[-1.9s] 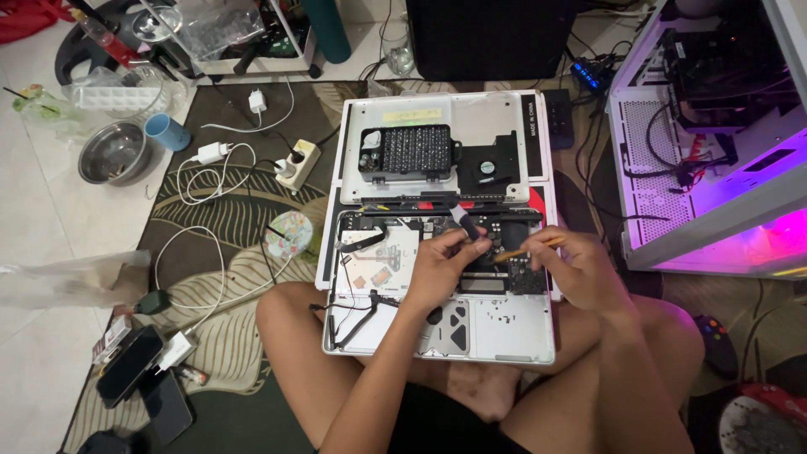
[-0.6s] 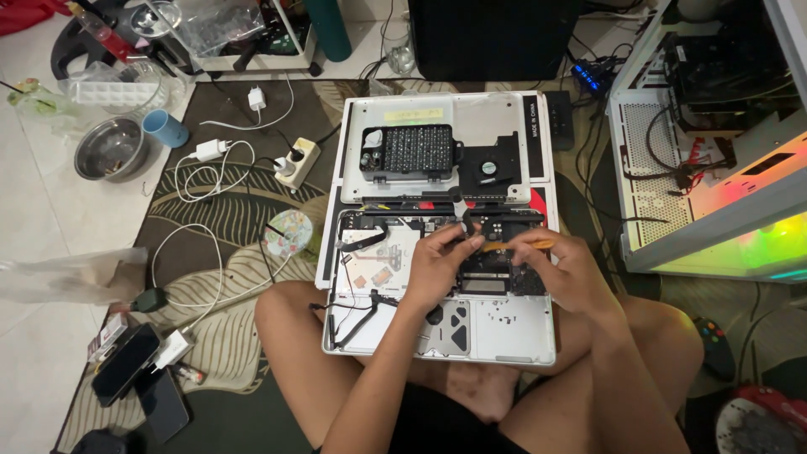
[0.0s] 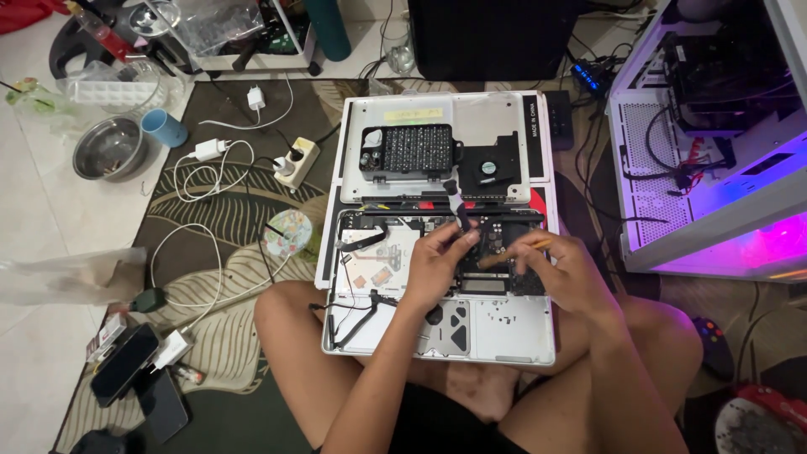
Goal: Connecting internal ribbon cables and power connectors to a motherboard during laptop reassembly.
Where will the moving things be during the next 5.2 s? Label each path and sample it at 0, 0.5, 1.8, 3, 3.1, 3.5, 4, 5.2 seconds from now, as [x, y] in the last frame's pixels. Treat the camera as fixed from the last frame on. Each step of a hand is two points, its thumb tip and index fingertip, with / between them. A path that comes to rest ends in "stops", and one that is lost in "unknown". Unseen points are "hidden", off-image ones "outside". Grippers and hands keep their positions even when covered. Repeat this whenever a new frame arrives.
black ribbon cable with silver tab: [459, 212] [456, 205] [448, 206] [448, 204] [448, 203] [449, 203] [438, 199] [437, 200]
left hand: [476, 239]/[477, 224] [473, 231]/[475, 219] [467, 230]/[463, 214] [464, 228]/[461, 212] [463, 228]/[460, 212] [464, 227]/[462, 211] [459, 225]/[458, 211] [458, 224]/[456, 211]
right hand: [519, 248]/[511, 258] [522, 244]/[512, 249] [518, 243]/[509, 242] [507, 249]/[497, 246] stops

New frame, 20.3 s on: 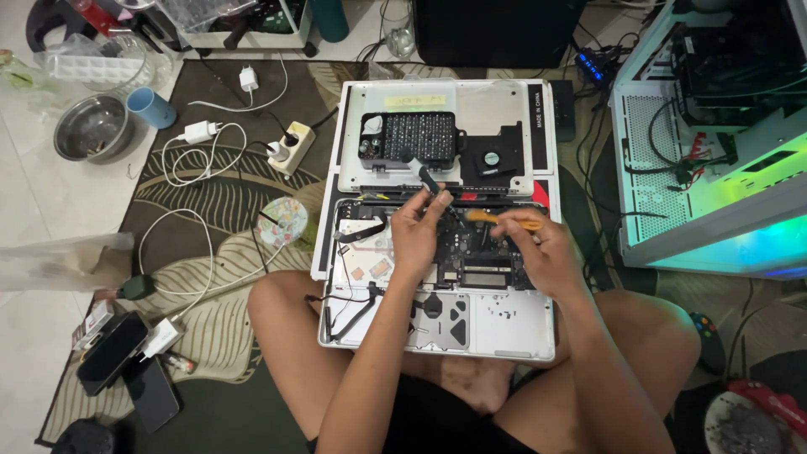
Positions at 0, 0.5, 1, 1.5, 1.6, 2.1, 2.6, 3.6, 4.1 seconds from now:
small orange-handled brush: [503, 221] [502, 227] [500, 230] [504, 221] [502, 232] [501, 223] [503, 221] [488, 223] [483, 217]
black ribbon cable with silver tab: [425, 178] [425, 179] [426, 177] [426, 178] [425, 178] [425, 178] [426, 176] [410, 181] [410, 186]
left hand: [448, 199]/[444, 186] [446, 197]/[442, 185] [444, 197]/[442, 185] [445, 198]/[443, 186] [444, 198]/[442, 186] [444, 197]/[442, 185] [446, 197]/[443, 185] [439, 200]/[428, 195] [445, 208]/[425, 199]
right hand: [508, 223]/[496, 222] [511, 227]/[497, 226] [505, 232]/[494, 233] [508, 224]/[496, 223] [511, 228]/[498, 234] [507, 226]/[493, 223] [508, 226]/[495, 226] [495, 225]/[486, 224] [485, 231]/[481, 215]

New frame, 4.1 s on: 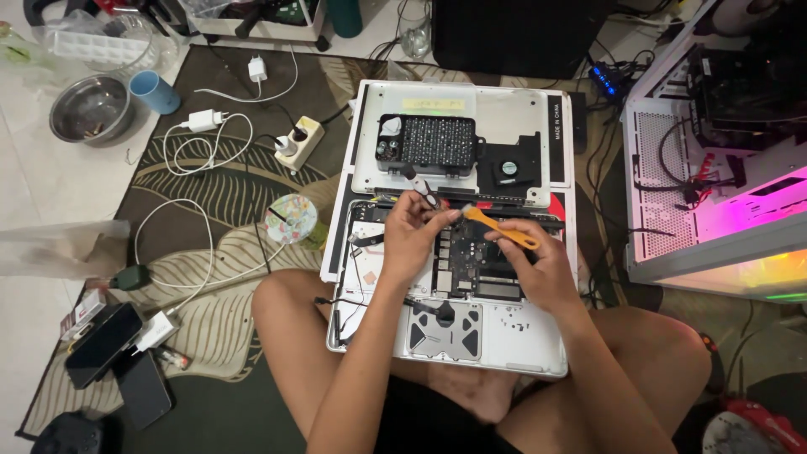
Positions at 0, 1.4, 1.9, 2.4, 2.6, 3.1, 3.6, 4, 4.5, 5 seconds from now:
left hand: [459, 216]/[439, 205] [444, 202]/[432, 204] stops
right hand: [500, 242]/[497, 226] [507, 241]/[490, 236] [508, 241]/[491, 239] [503, 242]/[489, 234] [504, 244]/[487, 240] [503, 242]/[488, 239] [503, 242]/[486, 241] [505, 240]/[489, 234] stops

